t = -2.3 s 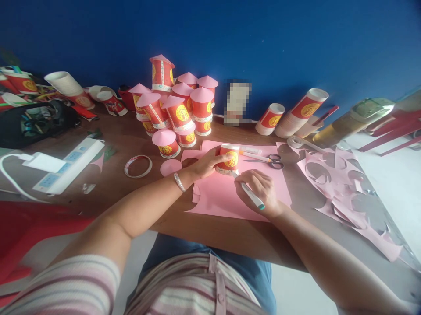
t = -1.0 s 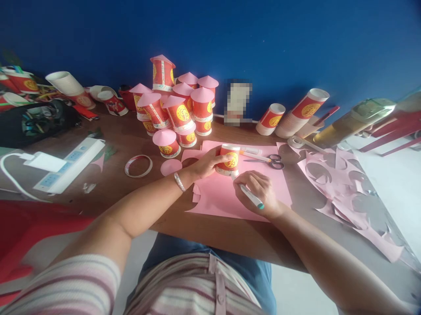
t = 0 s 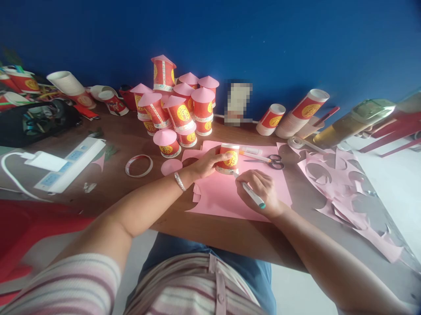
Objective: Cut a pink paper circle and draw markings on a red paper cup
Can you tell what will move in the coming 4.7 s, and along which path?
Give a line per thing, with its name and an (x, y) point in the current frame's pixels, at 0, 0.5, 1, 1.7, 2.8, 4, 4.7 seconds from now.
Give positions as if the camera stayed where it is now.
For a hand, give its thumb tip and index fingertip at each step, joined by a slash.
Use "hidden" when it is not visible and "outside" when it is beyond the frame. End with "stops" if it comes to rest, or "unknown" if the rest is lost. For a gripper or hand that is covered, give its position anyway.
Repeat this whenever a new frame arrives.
right hand: (241, 179)/(239, 186) (239, 182)/(235, 188) (238, 181)/(235, 187) (236, 185)/(233, 190) (234, 187)/(231, 190) (236, 182)/(235, 187) (236, 182)/(234, 185)

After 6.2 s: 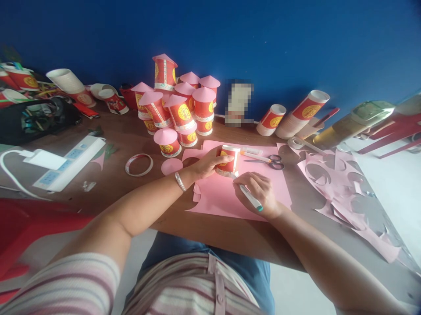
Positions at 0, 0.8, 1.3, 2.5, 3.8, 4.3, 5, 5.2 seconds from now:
left hand: (236, 158)/(237, 158) (238, 161)/(235, 161) stops

